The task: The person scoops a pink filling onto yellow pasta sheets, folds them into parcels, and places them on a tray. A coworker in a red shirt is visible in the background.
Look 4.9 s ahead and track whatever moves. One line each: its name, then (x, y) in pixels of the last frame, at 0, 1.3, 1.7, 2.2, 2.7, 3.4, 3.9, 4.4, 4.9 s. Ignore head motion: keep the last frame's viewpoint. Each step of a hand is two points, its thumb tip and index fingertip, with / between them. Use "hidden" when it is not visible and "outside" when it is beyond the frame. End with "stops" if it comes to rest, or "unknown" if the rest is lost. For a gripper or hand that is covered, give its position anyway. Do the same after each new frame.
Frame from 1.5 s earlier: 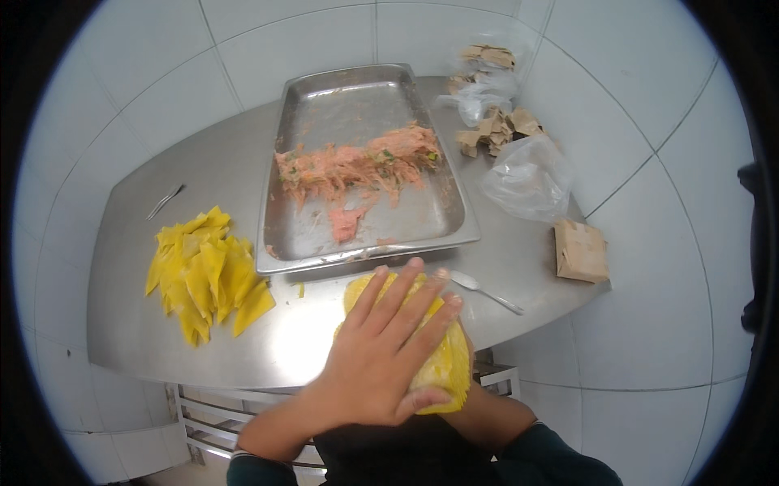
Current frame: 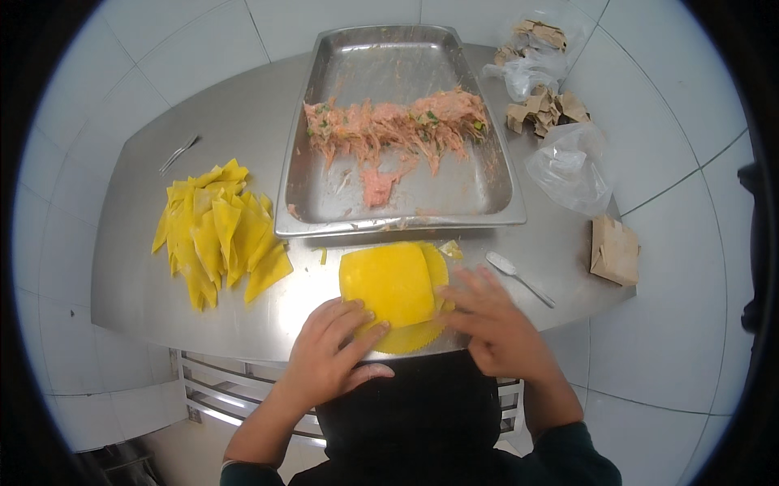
metal spreading knife: (520, 279) (568, 287) (441, 187) (420, 130) (423, 130) (431, 202) (405, 249) (376, 312) (430, 244)
yellow pasta sheet: (387, 283) (358, 270) (311, 305) (299, 296) (309, 300) (348, 279) (339, 242) (372, 253) (371, 269)
left hand: (383, 363)/(382, 332) (341, 280)/(348, 268) (271, 280)/(295, 263) (261, 272)/(289, 257) (268, 272)/(300, 260) (295, 249)/(338, 239) (287, 225)/(326, 204) (314, 235)/(356, 226) (373, 279)/(373, 251)
right hand: (470, 328)/(444, 313) (571, 294)/(564, 296) (465, 201)/(451, 185) (435, 142)/(417, 130) (457, 142)/(433, 130) (456, 213)/(432, 196) (439, 277)/(407, 247) (398, 306)/(378, 282) (399, 263)/(409, 252)

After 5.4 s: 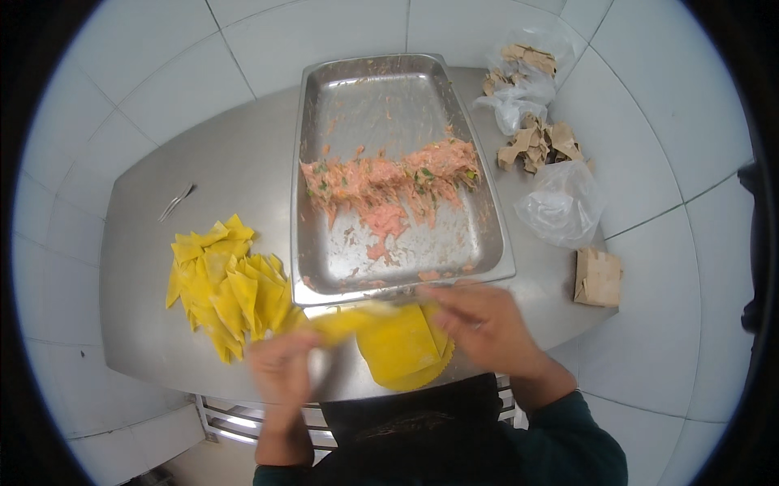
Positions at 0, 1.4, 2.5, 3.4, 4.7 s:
metal spreading knife: (416, 292) (459, 216) (425, 305) (378, 326) (474, 295)
yellow pasta sheet: (347, 323) (219, 207) stops
yellow pasta sheet: hidden (404, 326) (399, 328) (368, 306) (399, 322)
left hand: (303, 336)/(313, 330) (422, 351)/(420, 339) (339, 312)/(378, 292) (300, 305)/(332, 274) (369, 349)/(372, 328)
right hand: (437, 313)/(427, 291) (478, 220)/(468, 214) (456, 316)/(433, 300) (420, 345)/(394, 329) (433, 340)/(432, 315)

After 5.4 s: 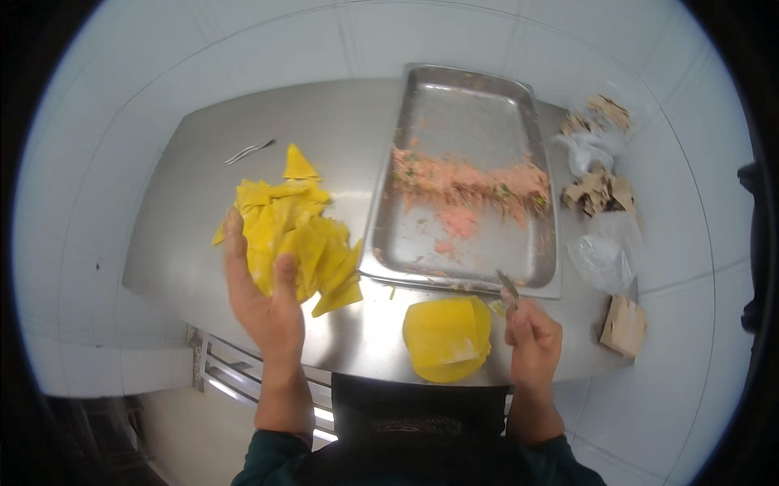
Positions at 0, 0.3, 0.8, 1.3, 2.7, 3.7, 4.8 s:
metal spreading knife: (511, 294) (533, 233) (524, 202) (540, 206) (530, 271) (444, 310) (421, 392)
yellow pasta sheet: (338, 212) (298, 168) (298, 168) (298, 168) (298, 168) (298, 168) hidden
yellow pasta sheet: hidden (446, 322) (449, 326) (450, 326) (454, 334) (416, 320) (432, 330)
left hand: (297, 253)/(275, 229) (465, 367)/(468, 342) (459, 354)/(458, 333) (460, 351)/(459, 335) (448, 331)/(450, 322) (380, 301)/(412, 288) (409, 318)/(437, 310)
right hand: (506, 315)/(504, 294) (547, 259)/(542, 238) (539, 221)/(529, 208) (556, 223)/(551, 217) (549, 275)/(541, 272) (484, 327)/(462, 309) (430, 383)/(420, 370)

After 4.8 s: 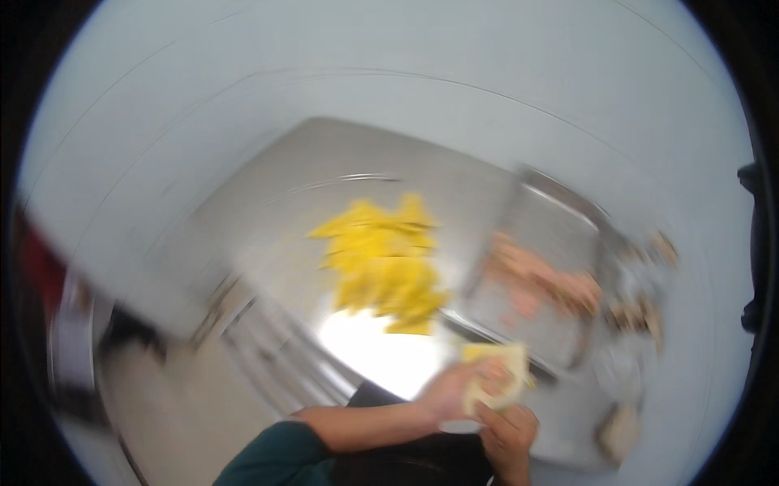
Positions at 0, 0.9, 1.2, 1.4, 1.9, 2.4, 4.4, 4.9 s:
metal spreading knife: (469, 425) (495, 439) (505, 444) (503, 469) (572, 472) (552, 477) hidden hidden
yellow pasta sheet: (495, 375) (485, 409) (486, 439) (495, 445) (515, 457) (533, 468) hidden hidden
left hand: (479, 361)/(499, 363) (487, 424)/(486, 410) (476, 440)/(475, 423) (482, 464)/(481, 443) (538, 463)/(527, 444) (532, 464)/(516, 454) (528, 392)/(522, 377) (524, 381)/(520, 369)
right hand: (477, 420)/(478, 404) (510, 413)/(511, 410) (502, 457)/(502, 448) (496, 478)/(497, 471) (556, 476)/(562, 463) (532, 469)/(535, 460) unknown

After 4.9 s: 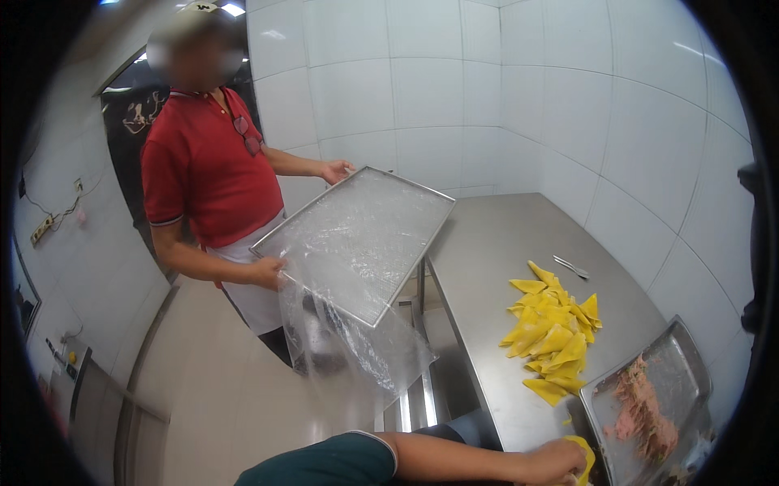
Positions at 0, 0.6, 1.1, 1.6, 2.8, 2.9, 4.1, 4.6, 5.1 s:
metal spreading knife: hidden hidden hidden hidden (638, 453) (643, 450) (632, 423) (625, 462) (621, 454)
yellow pasta sheet: hidden (531, 424) (537, 432) (539, 440) (530, 445) (530, 447) (531, 445) (530, 446) (540, 446)
left hand: outside/(571, 475) (533, 397)/(543, 403) (536, 407)/(553, 419) (540, 414)/(553, 426) (532, 417)/(545, 432) (531, 418)/(544, 433) (532, 418)/(544, 433) (531, 418)/(542, 434) (544, 419)/(554, 434)

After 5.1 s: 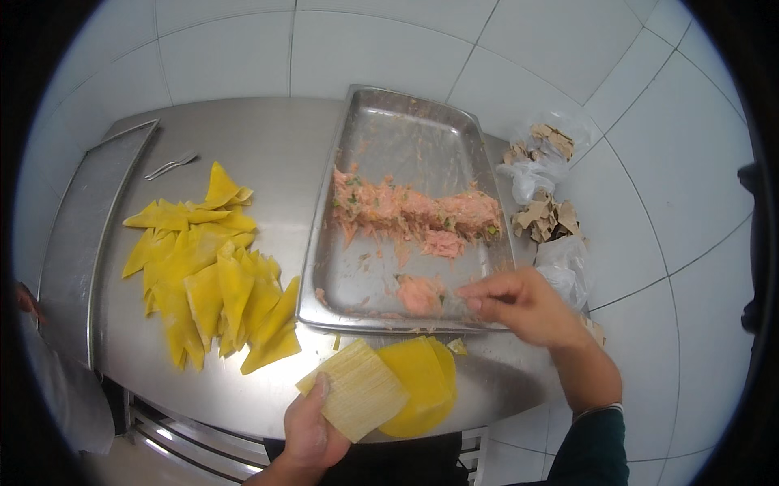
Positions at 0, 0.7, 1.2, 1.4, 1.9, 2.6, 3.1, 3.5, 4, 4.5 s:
metal spreading knife: (454, 298) (407, 419) (404, 412) (398, 452) (444, 415) (478, 395) (491, 407) (480, 373) (502, 343) (507, 340)
yellow pasta sheet: (355, 389) (351, 386) (356, 393) (372, 395) (395, 423) (422, 422) (425, 423) (272, 317) hidden hidden
left hand: (317, 373)/(349, 354) (307, 383)/(339, 355) (303, 383)/(340, 356) (319, 384)/(354, 362) (407, 443)/(400, 404) (397, 433)/(401, 422) (421, 434)/(422, 415) (285, 357)/(261, 329) (446, 401)/(436, 388) (433, 391)/(428, 363)
right hand: (470, 310)/(455, 298) (433, 425)/(413, 416) (430, 423)/(415, 410) (413, 448)/(403, 432) (425, 425)/(442, 396) (456, 425)/(458, 401) (429, 426)/(432, 413) (460, 398)/(457, 379) (506, 358)/(497, 376) (506, 359)/(492, 361)

